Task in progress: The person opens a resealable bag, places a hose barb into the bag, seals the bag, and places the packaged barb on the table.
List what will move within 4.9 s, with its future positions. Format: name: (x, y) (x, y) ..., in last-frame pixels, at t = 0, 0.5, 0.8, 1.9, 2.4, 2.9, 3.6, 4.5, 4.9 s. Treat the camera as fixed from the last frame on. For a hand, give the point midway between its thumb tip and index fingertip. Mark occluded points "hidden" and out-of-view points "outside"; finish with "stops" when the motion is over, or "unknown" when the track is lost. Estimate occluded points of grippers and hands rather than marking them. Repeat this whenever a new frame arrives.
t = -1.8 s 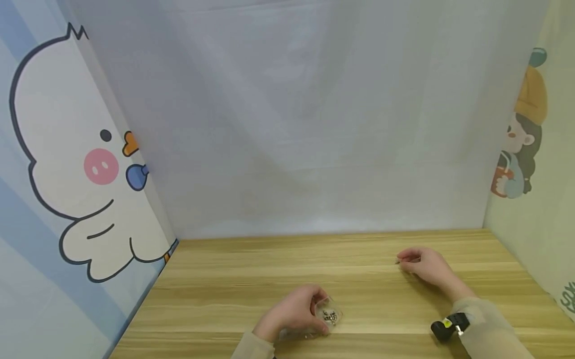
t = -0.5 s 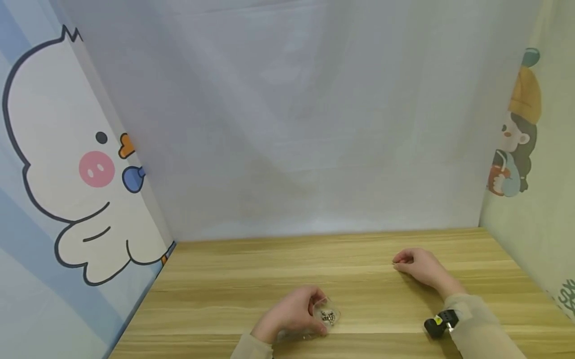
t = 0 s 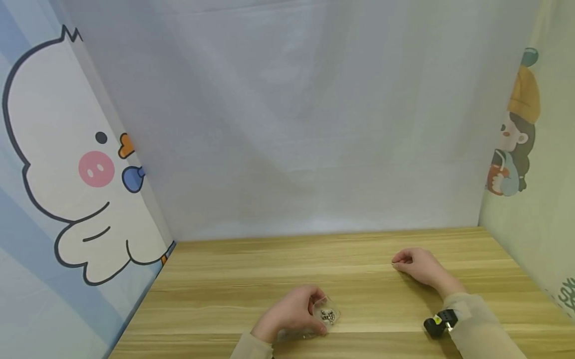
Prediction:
clear resealable plastic bag: (321, 319) (320, 319) (321, 319) (321, 319) (320, 320) (319, 321) (318, 319) (331, 318) (333, 305)
small metal hose barb: (393, 263) (392, 264) (383, 268) (334, 302) hidden hidden hidden hidden hidden
left hand: (320, 309) (320, 308) (321, 308) (320, 309) (320, 308) (321, 308) (318, 304) (317, 294) (318, 279)
right hand: (383, 259) (383, 259) (374, 264) (330, 297) (326, 300) (329, 316) (328, 316) (345, 292) (345, 274)

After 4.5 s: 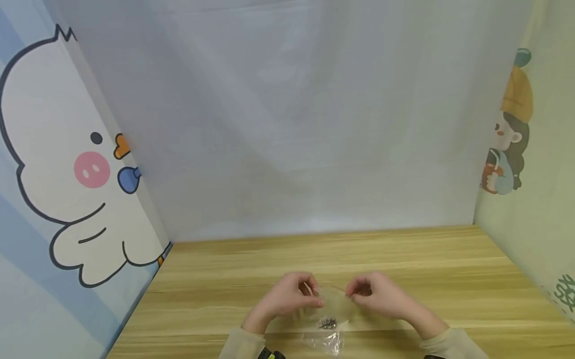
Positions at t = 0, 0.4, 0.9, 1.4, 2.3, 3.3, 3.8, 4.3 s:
clear resealable plastic bag: (328, 317) (330, 304) (331, 294) (333, 285) (337, 289) (333, 290) (338, 293) (341, 300)
left hand: (314, 293) (315, 278) (313, 268) (312, 262) (316, 263) (324, 265) (331, 269) (335, 275)
right hand: (342, 291) (342, 273) (342, 267) (346, 262) (344, 264) (340, 270) (339, 271) (336, 276)

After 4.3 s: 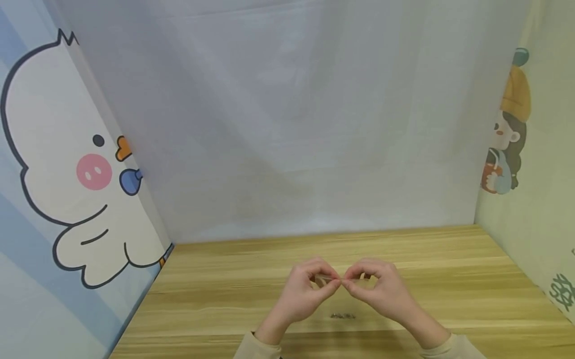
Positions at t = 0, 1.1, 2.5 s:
left hand: (335, 275) (314, 274) (308, 278)

